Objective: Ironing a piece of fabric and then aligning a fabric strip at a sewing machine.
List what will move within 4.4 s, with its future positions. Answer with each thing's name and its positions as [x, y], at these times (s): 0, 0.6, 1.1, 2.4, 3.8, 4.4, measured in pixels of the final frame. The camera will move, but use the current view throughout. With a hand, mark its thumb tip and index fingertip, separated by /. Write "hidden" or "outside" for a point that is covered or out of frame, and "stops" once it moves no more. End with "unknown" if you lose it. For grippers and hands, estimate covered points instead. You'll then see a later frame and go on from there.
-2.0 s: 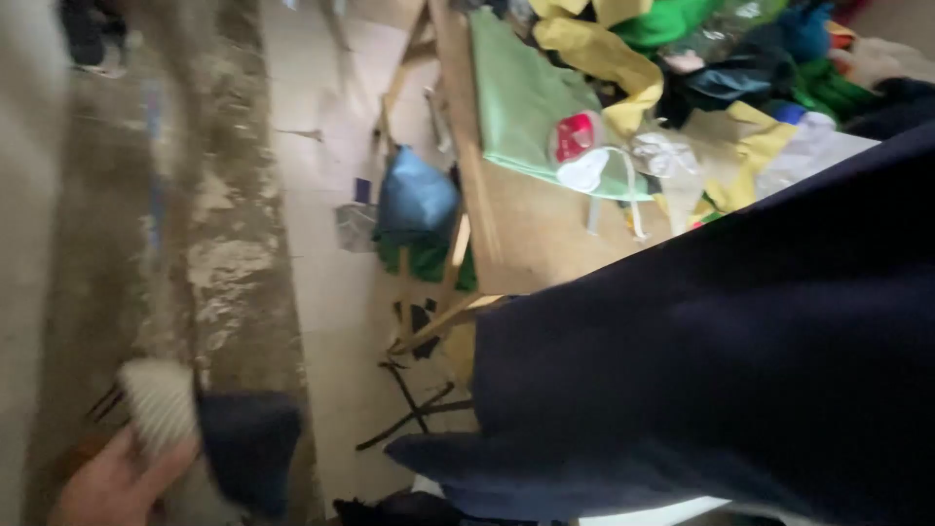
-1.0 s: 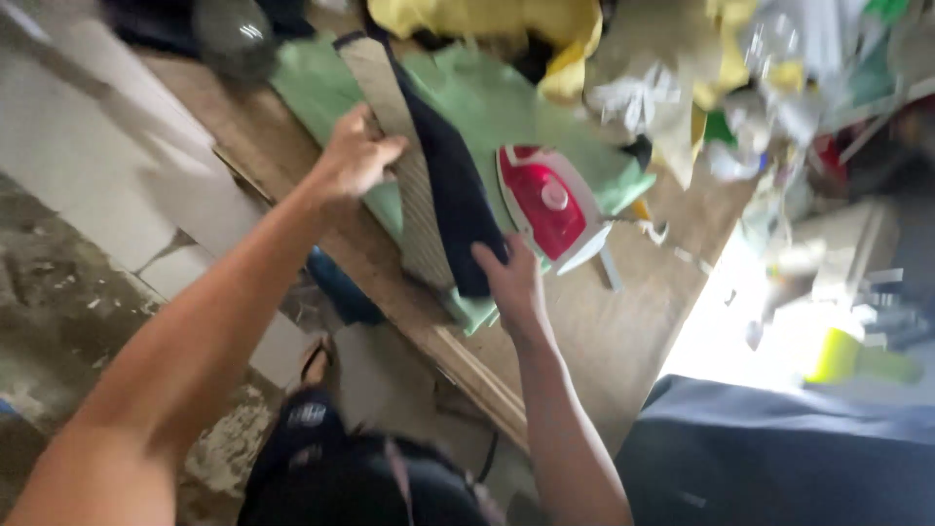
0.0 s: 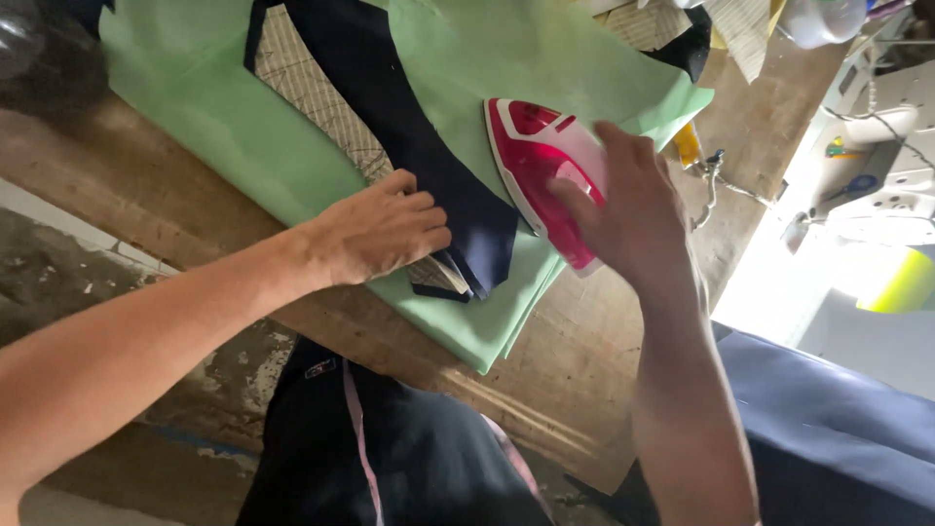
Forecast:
navy collar strip with beige interfacing: [383, 131] [382, 138] [387, 145] [386, 146] [370, 122] [364, 126]
red and white clothes iron: [555, 178] [528, 258] [518, 264] [564, 250] [573, 211] [573, 211]
left hand: [414, 242]/[416, 244] [419, 246]/[418, 251] [430, 272]/[432, 264] [418, 271]/[432, 270] [412, 257]/[423, 239] [408, 286]/[417, 245]
right hand: [547, 184]/[597, 128] [524, 243]/[537, 203] [509, 248]/[521, 217] [564, 222]/[570, 198] [452, 281]/[433, 252] [454, 242]/[464, 207]

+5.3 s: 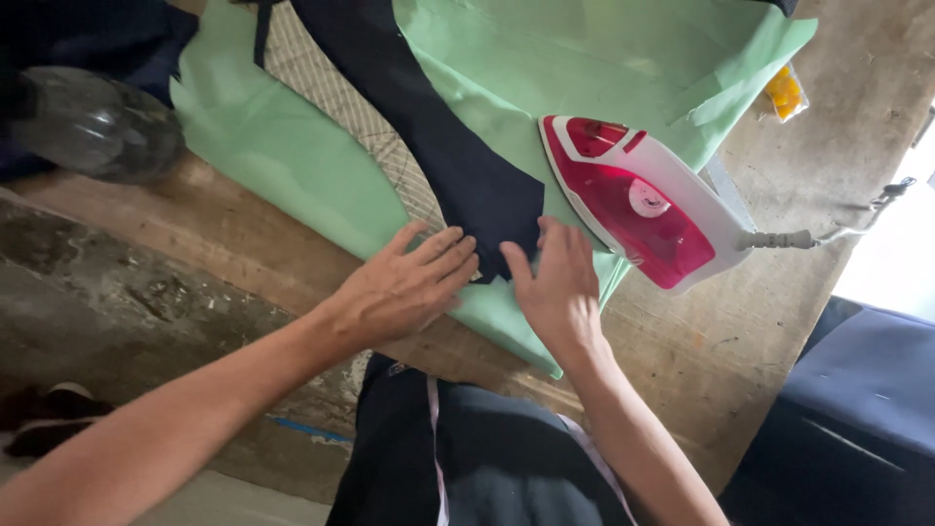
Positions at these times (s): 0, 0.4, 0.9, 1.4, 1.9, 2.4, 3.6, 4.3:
navy collar strip with beige interfacing: [402, 134] [393, 136] [412, 166] [419, 157] [396, 163] [408, 174] [394, 285] [523, 343]
left hand: [464, 299]/[478, 261] [476, 247]/[460, 246] [480, 231]/[483, 188] [490, 240]/[495, 215] [480, 248]/[479, 220] [481, 225]/[456, 204] [534, 333]/[524, 326] [690, 391]/[664, 380]
right hand: [505, 248]/[536, 227] [495, 246]/[509, 240] [495, 275]/[504, 282] [545, 279]/[548, 273] [526, 271]/[531, 263] [533, 262]/[536, 270] [566, 354]/[572, 347] [635, 383]/[652, 373]

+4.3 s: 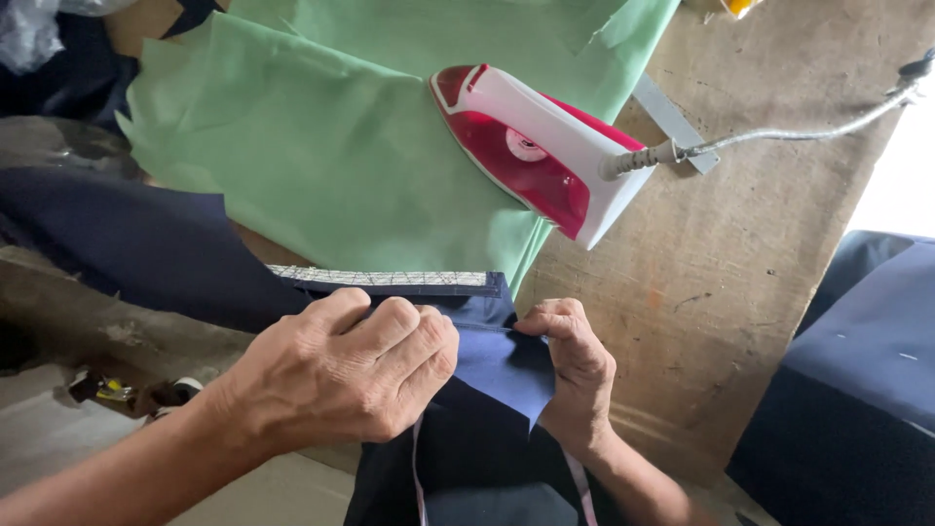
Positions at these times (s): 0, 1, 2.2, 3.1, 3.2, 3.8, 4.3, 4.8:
navy collar strip with beige interfacing: [285, 297] [347, 293] [389, 226] [392, 203] [388, 206] [377, 205] stops
left hand: [432, 335]/[427, 327] [413, 330]/[378, 331] [450, 264]/[453, 250] [406, 275]/[409, 263] [411, 310]/[416, 267] [415, 340]/[415, 280] [413, 336]/[414, 281] [449, 280]/[462, 266]
right hand: [513, 345]/[519, 331] [487, 318]/[462, 324] [516, 298]/[517, 314] [518, 284]/[526, 304] [518, 283]/[525, 306] [504, 282]/[511, 314] [505, 275]/[513, 305] [512, 275]/[516, 308]

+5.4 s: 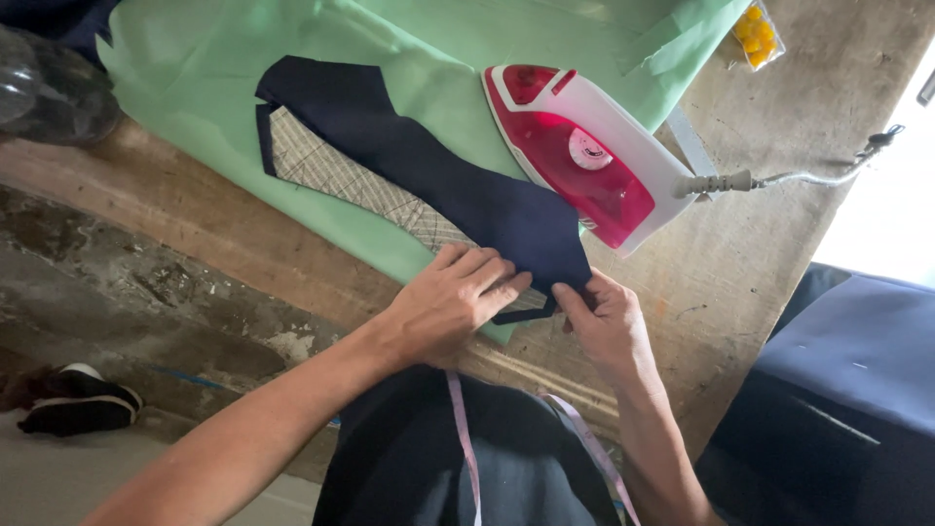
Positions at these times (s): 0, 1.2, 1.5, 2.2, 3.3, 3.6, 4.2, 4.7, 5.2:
navy collar strip with beige interfacing: [431, 190] [440, 209] [418, 227] [393, 229] [390, 232] [402, 229] [410, 221] [414, 221] [427, 242]
left hand: [509, 306]/[524, 281] [463, 248]/[470, 219] [445, 268]/[454, 251] [454, 263]/[453, 275] [448, 266]/[456, 273] [458, 254]/[471, 256] [462, 243]/[473, 254] [469, 255]/[479, 256] [470, 334]/[482, 261]
right hand: [561, 286]/[556, 301] [548, 310]/[554, 309] [556, 332]/[549, 310] [570, 347]/[540, 338] [561, 349]/[549, 341] [576, 332]/[564, 320] [586, 322]/[575, 315] [556, 303]/[555, 303] [562, 313]/[564, 321]

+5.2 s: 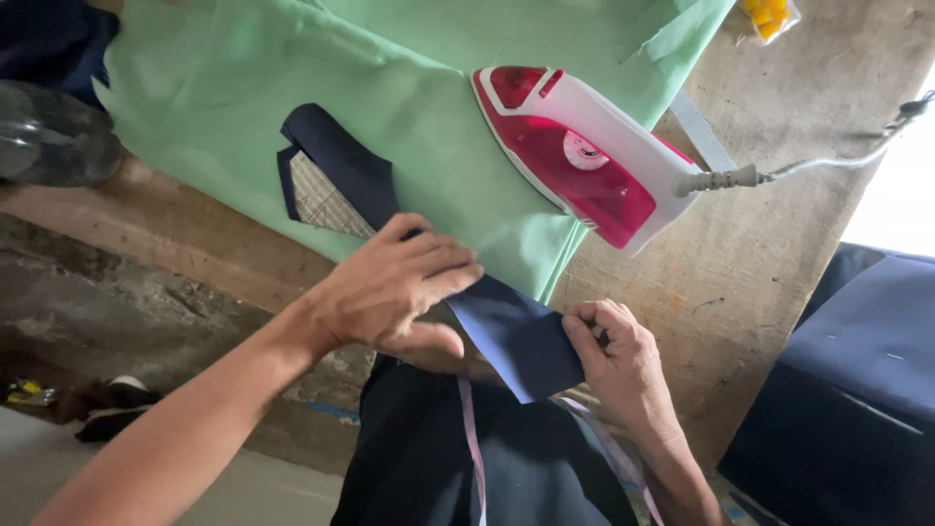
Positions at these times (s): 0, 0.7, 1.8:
navy collar strip with beige interfacing: [421, 256] [353, 322] [393, 402]
red and white clothes iron: [581, 153] [581, 153] [575, 134]
left hand: [467, 349]/[478, 272] [395, 347]/[386, 338] [333, 364]/[340, 369]
right hand: [566, 318]/[568, 326] [637, 266]/[642, 219] [567, 93]/[600, 51]

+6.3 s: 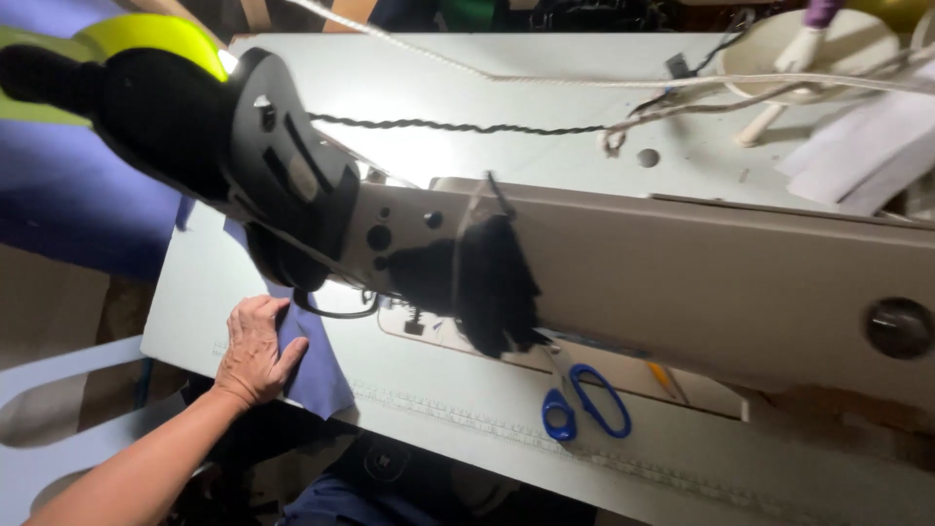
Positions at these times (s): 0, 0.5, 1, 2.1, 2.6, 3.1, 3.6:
navy collar strip with beige interfacing: [289, 319] [295, 278] [276, 277] [364, 327] [351, 322] [323, 321] [320, 333]
left hand: [305, 339]/[285, 298] [303, 334]/[297, 288] [288, 431]/[294, 433] [315, 182]/[311, 171] [310, 199]/[317, 200] [306, 202]/[317, 203] [304, 211]/[309, 225]

